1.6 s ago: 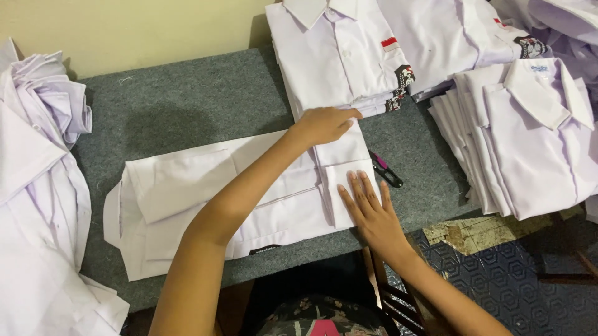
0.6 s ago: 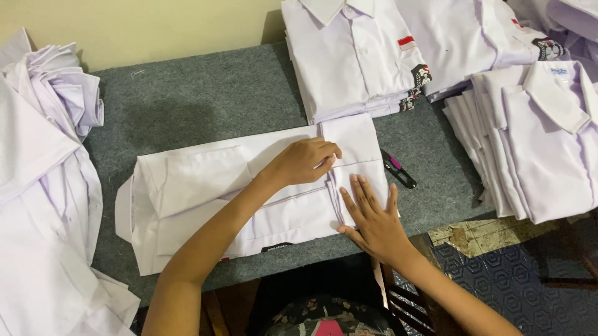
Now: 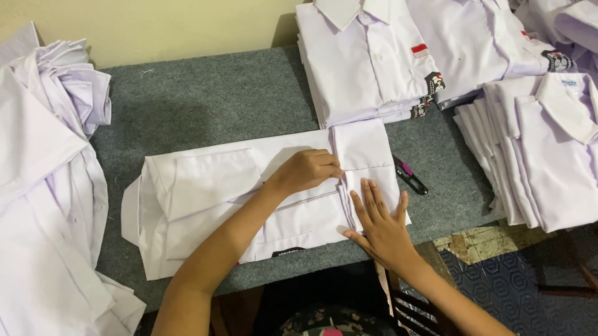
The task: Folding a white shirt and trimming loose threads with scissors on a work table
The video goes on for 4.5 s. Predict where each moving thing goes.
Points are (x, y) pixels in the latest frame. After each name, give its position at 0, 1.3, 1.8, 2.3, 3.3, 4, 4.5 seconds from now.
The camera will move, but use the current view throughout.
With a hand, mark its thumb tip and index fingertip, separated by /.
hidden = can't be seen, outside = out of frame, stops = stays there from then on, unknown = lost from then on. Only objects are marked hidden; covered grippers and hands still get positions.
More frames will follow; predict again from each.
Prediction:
left hand: (341, 174)/(335, 174) (284, 122)/(291, 108) (338, 164)/(340, 162) (338, 173)/(343, 171) (338, 192)/(333, 197) (263, 112)/(257, 100) (336, 159)/(335, 164)
right hand: (342, 233)/(350, 192) (379, 172)/(372, 167) (361, 167)/(366, 165) (415, 139)/(420, 146) (396, 160)/(404, 166) (389, 213)/(385, 203) (406, 232)/(392, 222)

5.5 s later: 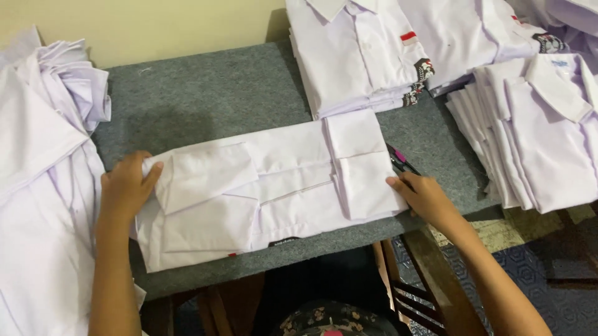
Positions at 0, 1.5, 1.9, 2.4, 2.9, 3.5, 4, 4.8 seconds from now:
white button-up shirt: (266, 189) (268, 204) (270, 204) (264, 205) stops
left hand: (160, 166)/(151, 161) (383, 120)/(359, 131) (383, 118)/(359, 121) (382, 119)/(366, 122) (398, 163)/(389, 154) (386, 147)/(388, 138) (351, 158)/(362, 137) (390, 165)/(383, 135)
right hand: (390, 182)/(396, 192) (404, 231)/(393, 219) (410, 228)/(394, 248) (398, 242)/(393, 268) (393, 194)/(398, 196) (379, 212)/(398, 196) (355, 213)/(353, 180) (371, 180)/(380, 150)

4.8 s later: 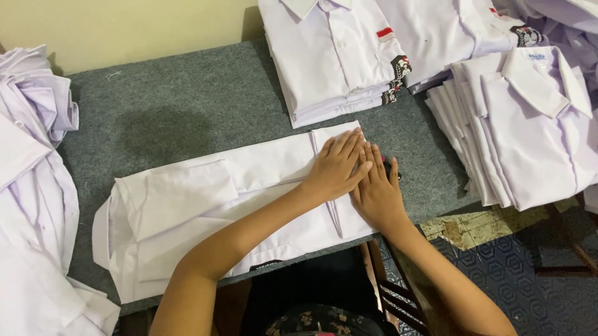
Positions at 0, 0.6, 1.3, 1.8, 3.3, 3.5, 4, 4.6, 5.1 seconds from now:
white button-up shirt: (245, 208) (245, 210) (245, 210) (245, 210) (245, 210) (245, 210) (244, 209) (222, 212) (210, 211)
left hand: (370, 166)/(363, 135) (363, 148)/(354, 119) (365, 150)/(354, 120) (364, 150)/(354, 120) (362, 151)/(355, 121) (362, 150)/(355, 121) (357, 141)/(356, 121) (287, 173)/(302, 146) (201, 188)/(213, 146)
right hand: (353, 182)/(360, 151) (368, 152)/(364, 155) (380, 116)/(385, 119) (439, 117)/(443, 110) (333, 252)/(326, 227) (338, 265)/(337, 255) (361, 170)/(369, 171) (308, 177)/(294, 157) (220, 202)/(209, 157)

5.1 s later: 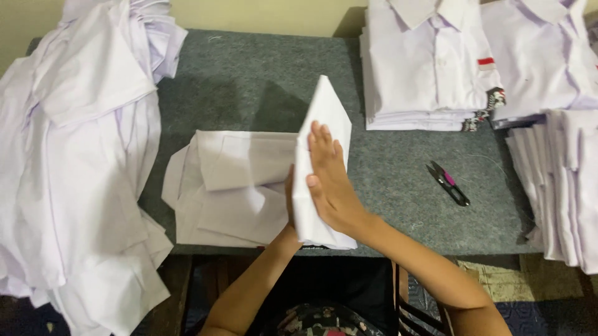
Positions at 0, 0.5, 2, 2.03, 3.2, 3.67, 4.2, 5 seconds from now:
white button-up shirt: (276, 185) (252, 182) (255, 187) (255, 188) (250, 190) (338, 185) (346, 189) (350, 192)
left hand: (296, 160)/(313, 124) (193, 175)/(191, 146) (158, 240)/(182, 227) (162, 240)/(187, 229) (176, 234)/(178, 233) (264, 138)/(261, 131) (288, 139)/(282, 133) (287, 237)/(287, 239)
right hand: (310, 178)/(308, 134) (202, 189)/(199, 161) (191, 202)/(188, 175) (191, 202)/(188, 175) (218, 143)/(251, 142) (366, 142)/(373, 152) (391, 162)/(395, 173) (327, 171)/(314, 156)

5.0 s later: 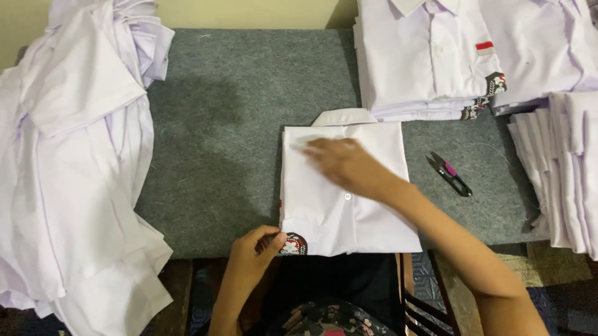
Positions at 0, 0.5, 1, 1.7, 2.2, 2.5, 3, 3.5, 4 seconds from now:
left hand: (285, 236)/(285, 237) (279, 241)/(278, 236) (282, 234)/(264, 211) (397, 162)/(400, 136) (396, 166)/(400, 137) (395, 166)/(400, 138) (351, 150)/(362, 130) (329, 144)/(345, 126) (304, 123)/(312, 108)
right hand: (322, 166)/(308, 152) (290, 166)/(280, 141) (309, 149)/(294, 138) (408, 217)/(408, 203) (404, 249)/(412, 229) (418, 242)/(416, 226) (342, 225)/(336, 196) (332, 252)/(328, 240) (329, 265)/(330, 254)

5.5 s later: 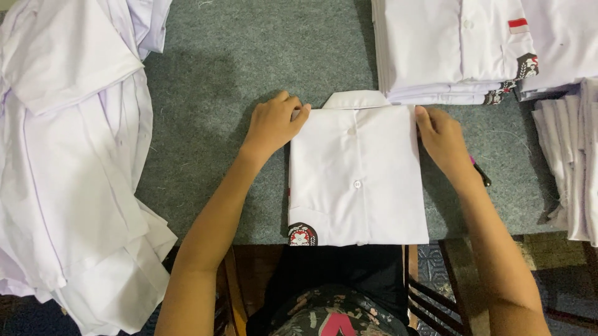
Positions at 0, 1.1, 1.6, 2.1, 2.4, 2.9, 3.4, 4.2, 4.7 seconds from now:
black and pink thread snips: (479, 171) (479, 171) (479, 171) (468, 164) (460, 162) (403, 128) (381, 120) (380, 122) (385, 110)
left hand: (307, 108)/(298, 114) (304, 104)/(307, 103) (340, 141)/(349, 115) (347, 132)/(350, 130) (354, 128)/(351, 127) (348, 121)/(343, 122) (348, 127)/(342, 125) (348, 124)/(343, 122) (347, 122)/(343, 117)
right hand: (419, 108)/(419, 118) (401, 117)/(398, 114) (387, 142)/(394, 115) (453, 177)/(483, 165) (455, 175)/(466, 171) (401, 143)/(398, 127) (368, 128)/(373, 120) (368, 137)/(371, 127) (367, 122)/(366, 115)

